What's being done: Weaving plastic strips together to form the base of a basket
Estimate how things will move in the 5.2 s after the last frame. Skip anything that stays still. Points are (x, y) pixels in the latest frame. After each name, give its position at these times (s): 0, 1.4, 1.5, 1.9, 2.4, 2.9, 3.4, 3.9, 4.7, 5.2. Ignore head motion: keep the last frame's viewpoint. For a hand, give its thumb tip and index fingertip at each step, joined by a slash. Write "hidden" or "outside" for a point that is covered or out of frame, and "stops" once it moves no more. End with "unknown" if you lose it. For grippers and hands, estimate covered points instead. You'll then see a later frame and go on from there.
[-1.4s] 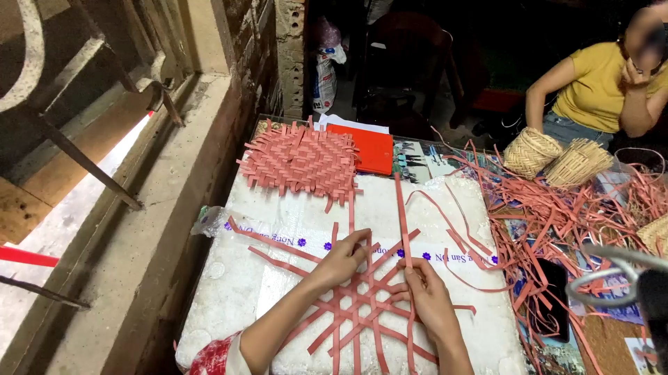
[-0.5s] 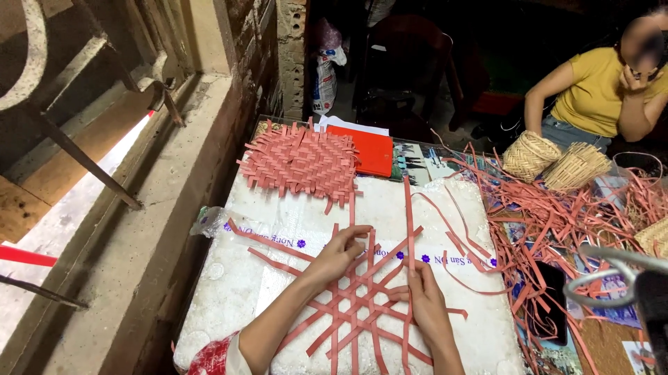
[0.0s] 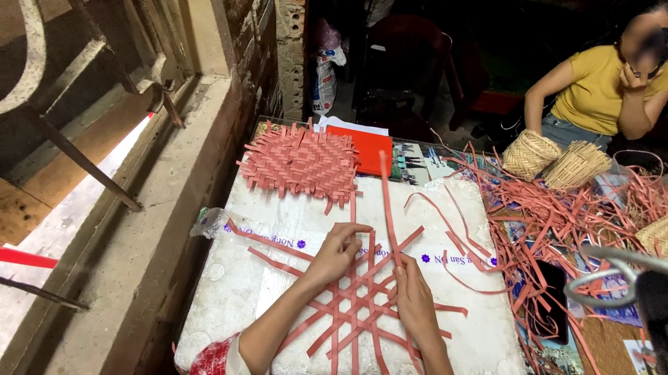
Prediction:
long pink plastic strip: (398, 260) (411, 250) (411, 250) (414, 247) (433, 256) (385, 265) (385, 270) stops
left hand: (359, 237)/(372, 229) (393, 293)/(394, 277) (390, 292)/(393, 278) (387, 290)/(383, 280) (384, 291)/(384, 289) (379, 285)/(389, 291) (381, 294)/(390, 290) (395, 280)/(394, 234) (371, 323)/(364, 251) (370, 322)/(359, 249)
right hand: (400, 265)/(392, 259) (411, 274)/(406, 266) (411, 275)/(404, 268) (413, 277)/(406, 270) (436, 271)/(426, 269) (412, 277)/(402, 274) (404, 276)/(396, 272) (400, 279)/(397, 271) (400, 278)/(406, 268) (419, 283)/(420, 250)

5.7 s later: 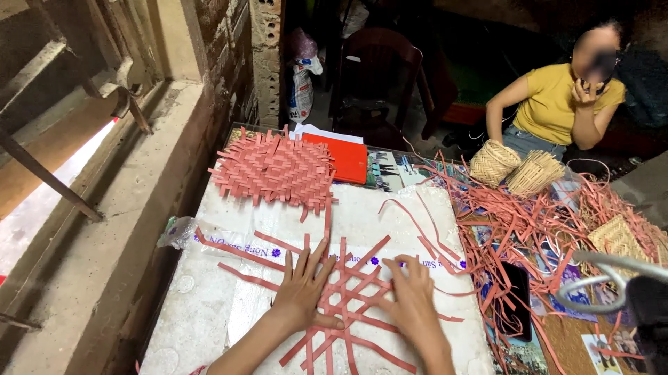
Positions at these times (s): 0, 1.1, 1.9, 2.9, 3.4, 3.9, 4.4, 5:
left hand: (345, 327)/(335, 255) (346, 326)/(334, 258) (344, 319)/(335, 260) (330, 268)/(328, 257) (329, 272)/(332, 265) (332, 274)/(331, 269) (320, 268)/(330, 266) (332, 313)/(331, 266)
right hand: (367, 301)/(382, 261) (346, 298)/(350, 264) (345, 298)/(348, 271) (343, 287)/(345, 268) (341, 287)/(344, 270) (342, 287)/(343, 271) (343, 295)/(349, 268) (340, 304)/(346, 275)

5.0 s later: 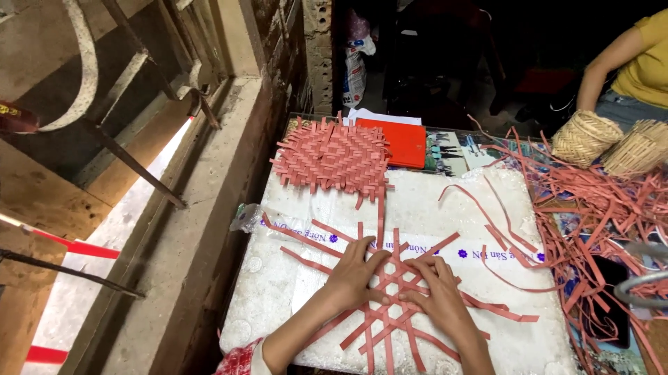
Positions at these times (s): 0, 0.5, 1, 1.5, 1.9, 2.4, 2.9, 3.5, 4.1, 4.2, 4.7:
left hand: (390, 302)/(388, 254) (391, 301)/(394, 256) (391, 301)/(392, 257) (372, 271)/(388, 244) (395, 254)/(397, 259) (386, 248)/(396, 252) (376, 271)/(404, 253) (369, 283)/(384, 249) (395, 307)/(386, 256) (396, 305)/(385, 257) (391, 282)/(383, 255)
right hand: (398, 293)/(405, 264) (404, 277)/(403, 263) (397, 263)/(401, 261) (397, 265)/(401, 265) (401, 266)/(402, 266) (401, 262)/(400, 263) (400, 264)/(400, 257) (413, 287)/(412, 263) (399, 285)/(403, 262) (405, 278)/(403, 262) (402, 276)/(401, 264)

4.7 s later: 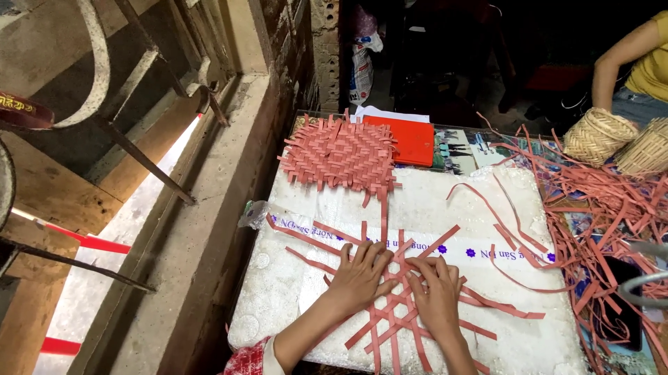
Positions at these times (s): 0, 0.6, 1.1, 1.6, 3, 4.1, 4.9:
pink hexagonal woven lattice: (396, 290) (396, 290) (396, 290) (396, 290) (396, 290) (400, 291) (419, 254)
left hand: (397, 280)/(389, 253) (396, 279)/(388, 255) (397, 280)/(388, 256) (363, 267)/(392, 233) (390, 266)/(405, 254) (362, 252)/(395, 242) (369, 276)/(368, 226)
right hand: (408, 274)/(407, 262) (407, 274)/(407, 264) (408, 276)/(406, 264) (422, 278)/(416, 261) (419, 277)/(413, 263) (415, 346)/(433, 337) (511, 257)/(488, 252)

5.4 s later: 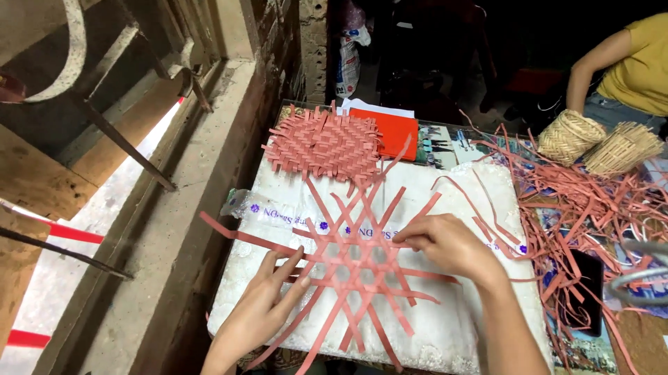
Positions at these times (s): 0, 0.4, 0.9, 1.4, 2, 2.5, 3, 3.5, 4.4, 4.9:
left hand: (308, 275)/(302, 251) (306, 302)/(309, 275) (345, 282)/(364, 255) (362, 257)/(368, 227) stops
right hand: (411, 241)/(397, 244) (394, 257)/(386, 253) (342, 300)/(338, 262) (358, 298)/(347, 280) (631, 280)/(649, 285) (632, 294)/(629, 289) (646, 292)/(628, 285) (634, 268)/(649, 263) (628, 206)/(633, 207) (569, 233)/(573, 221)

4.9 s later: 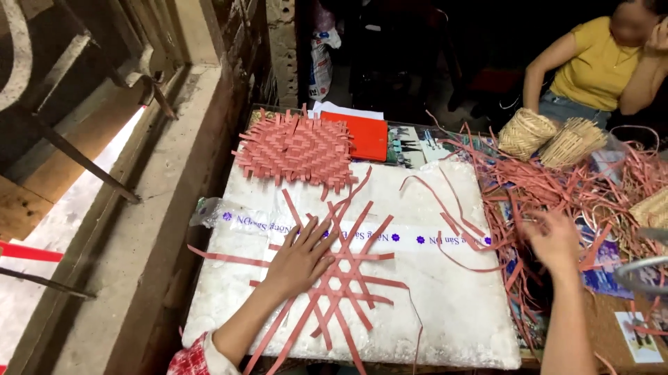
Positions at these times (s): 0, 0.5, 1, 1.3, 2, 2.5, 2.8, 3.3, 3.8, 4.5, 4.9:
pink plastic strip: hidden hidden (573, 313) (564, 304) (460, 279) (338, 249) (341, 214) (338, 207) (346, 214) (354, 216) (365, 217)
left hand: (334, 258)/(338, 231) (334, 259)/(337, 230) (335, 258)/(339, 230) (334, 258)/(339, 230) (335, 258)/(339, 229) (304, 230)/(323, 230) (271, 210)/(290, 202) (307, 218)/(293, 199) (299, 197)/(283, 194) (319, 218)/(311, 201) (315, 224)/(317, 202)
right hand: (522, 222)/(526, 211) (544, 223)/(540, 216) (586, 312)/(595, 316) (570, 319)/(576, 328) unknown

